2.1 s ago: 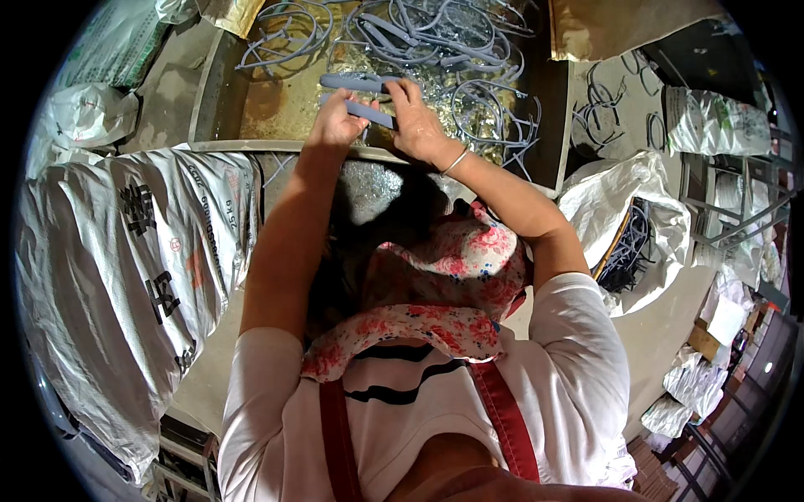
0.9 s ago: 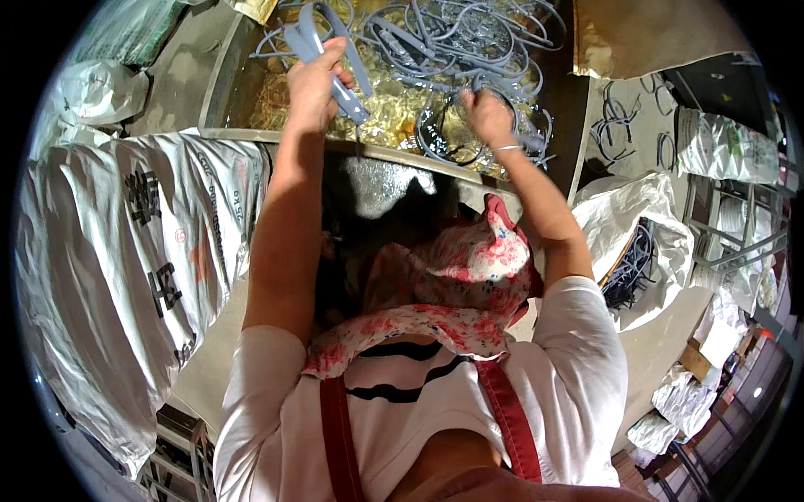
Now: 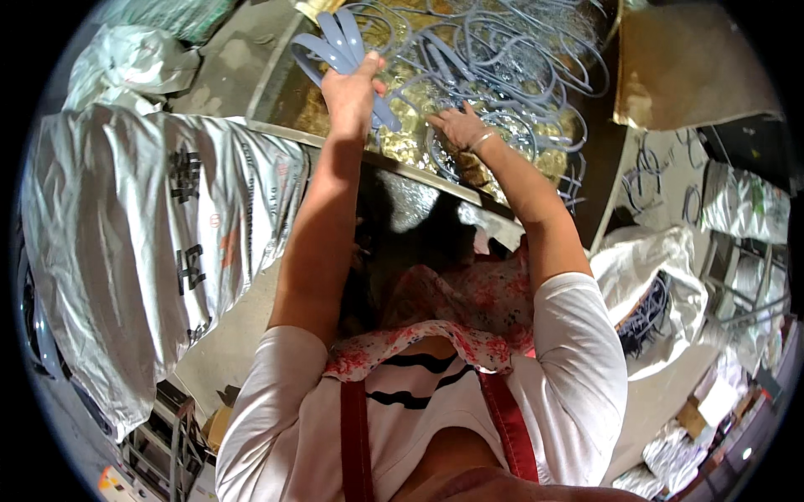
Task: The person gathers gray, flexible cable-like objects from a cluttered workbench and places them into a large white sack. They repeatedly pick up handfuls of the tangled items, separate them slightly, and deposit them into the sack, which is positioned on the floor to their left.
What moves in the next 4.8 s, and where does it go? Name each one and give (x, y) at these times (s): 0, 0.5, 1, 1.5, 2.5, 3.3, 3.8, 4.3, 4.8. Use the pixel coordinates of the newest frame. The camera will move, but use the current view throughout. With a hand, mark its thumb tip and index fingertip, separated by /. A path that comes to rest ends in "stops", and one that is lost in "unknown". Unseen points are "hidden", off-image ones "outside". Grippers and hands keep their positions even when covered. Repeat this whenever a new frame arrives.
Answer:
bundle of curved gray plastic strips: (343, 53) (400, 62) (355, 64) (419, 68) (448, 70) (389, 78) (417, 73) (373, 57) (405, 69)
curved gray plastic strip: (440, 141) (466, 44) hidden hidden hidden hidden hidden hidden hidden
curved gray plastic strip: hidden hidden (492, 141) (495, 60) hidden hidden hidden hidden hidden
small bunch of gray plastic strips: hidden hidden hidden hidden hidden (487, 117) (445, 54) hidden hidden
curved gray plastic strip: hidden hidden hidden hidden hidden hidden hidden (548, 99) (437, 15)
left hand: (375, 54)/(373, 54) (408, 60)/(417, 63) (385, 69)/(386, 65) (441, 87)/(438, 82) (455, 113)/(453, 92) (423, 89)/(418, 94) (421, 70)/(431, 74) (397, 69)/(393, 64) (389, 57)/(394, 60)
right hand: (450, 127)/(435, 117) (488, 48)/(497, 37) (500, 131)/(512, 127) (508, 47)/(517, 34) (481, 89)/(494, 78) (498, 142)/(508, 126) (435, 129)/(446, 90) (557, 114)/(571, 113) (446, 132)/(446, 52)

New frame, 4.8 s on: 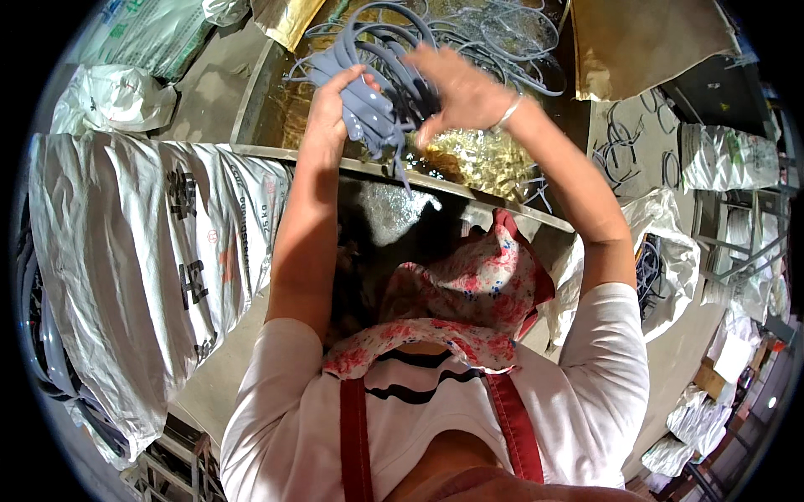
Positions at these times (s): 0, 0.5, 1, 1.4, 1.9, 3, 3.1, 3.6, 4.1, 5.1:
bundle of curved gray plastic strips: (373, 78) (377, 74) (427, 84) (429, 82) (441, 107) (415, 97) (404, 98) (426, 103) (411, 100) (384, 88)
thin gray plastic offcuts: hidden hidden hidden hidden hidden hidden hidden hidden (500, 163) (436, 143)
left hand: (358, 69)/(363, 71) (339, 61)/(351, 65) (400, 73)/(407, 80) (402, 76)/(405, 78) (405, 88)/(408, 92) (391, 84)/(395, 88) (385, 82)/(391, 86) (403, 87)/(404, 95) (387, 90)/(391, 93) (330, 76)/(345, 81)
right hand: (417, 128)/(408, 57) (397, 132)/(408, 124) (432, 156)/(453, 140) (442, 153)/(455, 141) (427, 178)/(447, 167) (437, 146)/(429, 133) (425, 161)/(430, 151) (456, 173)/(450, 157) (489, 119)/(490, 125) (441, 108)/(462, 98)

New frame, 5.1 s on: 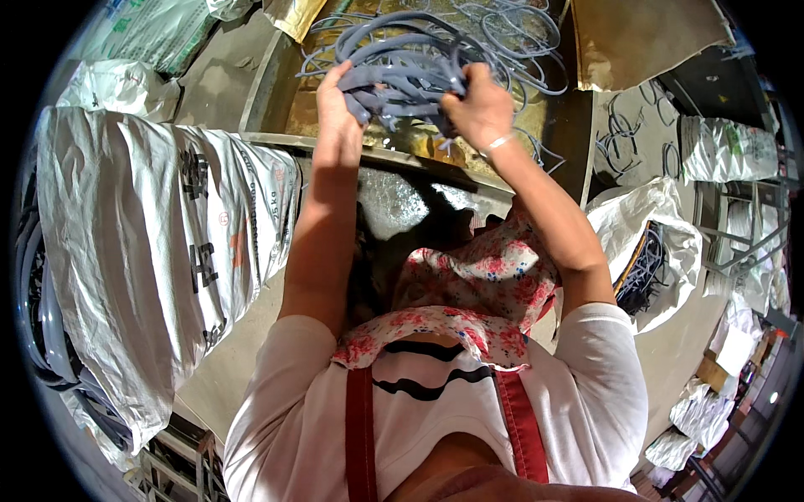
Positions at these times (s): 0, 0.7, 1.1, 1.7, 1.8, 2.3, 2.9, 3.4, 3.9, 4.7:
bundle of curved gray plastic strips: (400, 73) (367, 63) (360, 76) (397, 84) (400, 86) (396, 96) (405, 99) (414, 110) (424, 109) (467, 110)
thin gray plastic offcuts: (450, 125) (442, 123) (695, 243) hidden hidden hidden hidden hidden hidden hidden
left hand: (347, 60)/(361, 66) (325, 55)/(336, 50) (306, 63)/(316, 55) (346, 51)/(361, 49) (351, 50)/(369, 49) (361, 53)/(382, 52) (368, 52)/(393, 54) (381, 65)/(404, 73) (385, 84)/(401, 90) (418, 89)/(438, 90)
right hand: (455, 92)/(475, 84) (446, 90)/(454, 91) (682, 229)/(703, 231) (563, 128)/(559, 129) (524, 106)/(517, 111) (485, 115)/(477, 114) (489, 122)/(482, 118) (497, 78)/(486, 75) (483, 63)/(462, 66) (500, 63)/(514, 82)

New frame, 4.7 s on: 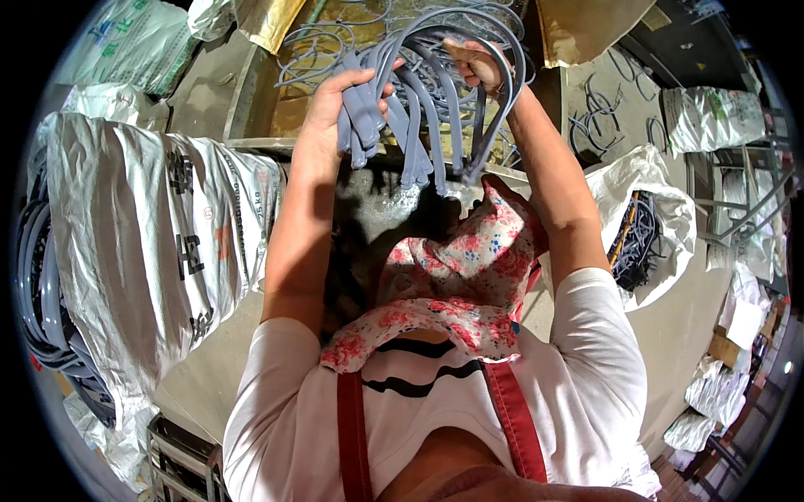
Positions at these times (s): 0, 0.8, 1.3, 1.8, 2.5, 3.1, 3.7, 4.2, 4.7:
bundle of curved gray plastic strips: (421, 90) (395, 95) (401, 98) (410, 98) (415, 82) (441, 99) (378, 101) (376, 105) (370, 61)
left hand: (368, 74)/(388, 74) (346, 65)/(366, 56) (346, 61)/(370, 58) (346, 63)/(376, 58) (339, 70)/(382, 58) (388, 94)/(425, 84) (344, 71)/(365, 72) (348, 66)/(365, 63) (300, 64)/(336, 50)
right hand: (451, 45)/(466, 60) (631, 125)/(639, 133) (433, 87)/(422, 91) (417, 95)/(406, 100) (428, 62)/(398, 73) (480, 62)/(458, 73) (650, 127)/(641, 126) (425, 96)/(396, 111) (427, 88)/(421, 91)

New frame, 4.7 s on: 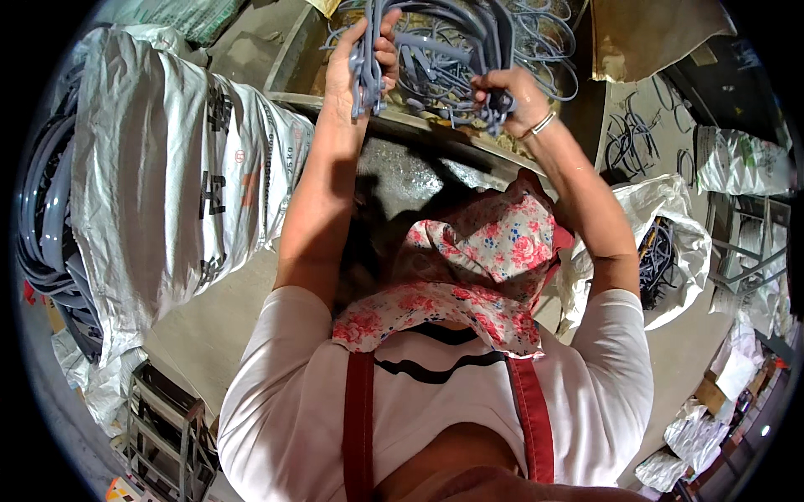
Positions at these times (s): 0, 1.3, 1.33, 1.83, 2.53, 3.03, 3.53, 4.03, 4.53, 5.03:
bundle of curved gray plastic strips: (433, 35) (405, 35) (405, 36) (410, 36) (400, 20) (386, 22) (352, 41) (362, 42) (349, 28) (342, 25)
loose curved gray plastic strips: hidden hidden hidden hidden hidden hidden hidden (462, 27) (511, 19) (647, 127)
left hand: (364, 24)/(402, 18) (420, 55)/(425, 59) (419, 57)/(423, 59) (409, 68)/(425, 63) (396, 64)/(422, 61) (409, 61)/(432, 43) (399, 66)/(434, 42) (396, 64)/(419, 40) (386, 50)/(403, 32) (376, 50)/(397, 29)
right hand: (484, 73)/(478, 75) outside outside outside outside (441, 64)/(437, 82) (430, 69)/(427, 87) (447, 75)/(445, 83) (536, 65)/(531, 63) (644, 170)/(641, 167)

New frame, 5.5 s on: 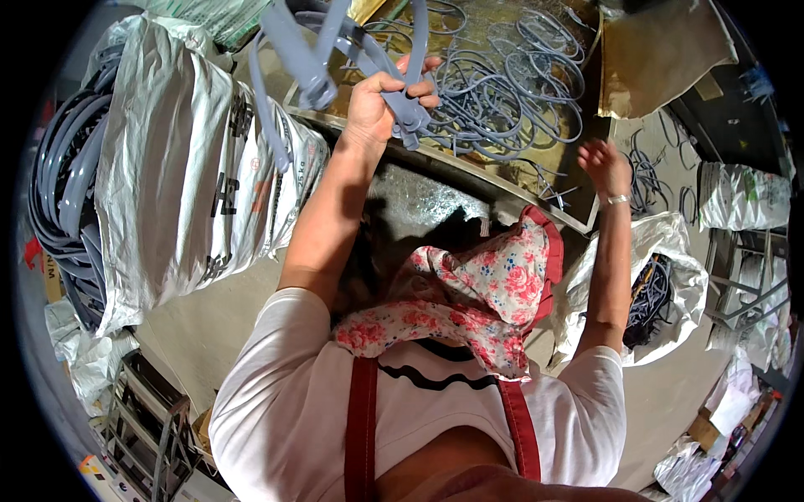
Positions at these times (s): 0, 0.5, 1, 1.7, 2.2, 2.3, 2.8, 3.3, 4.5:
bundle of curved gray plastic strips: (345, 53) (329, 56) (453, 42) hidden (113, 88) (130, 70) (128, 110) stops
left hand: (395, 84)/(433, 54) (391, 84)/(433, 48) (416, 82)/(415, 78) unknown
right hand: (608, 139)/(593, 142) (514, 68)/(489, 81) (540, 52)/(516, 40) outside (133, 65)/(130, 51) (151, 53)/(155, 32) unknown

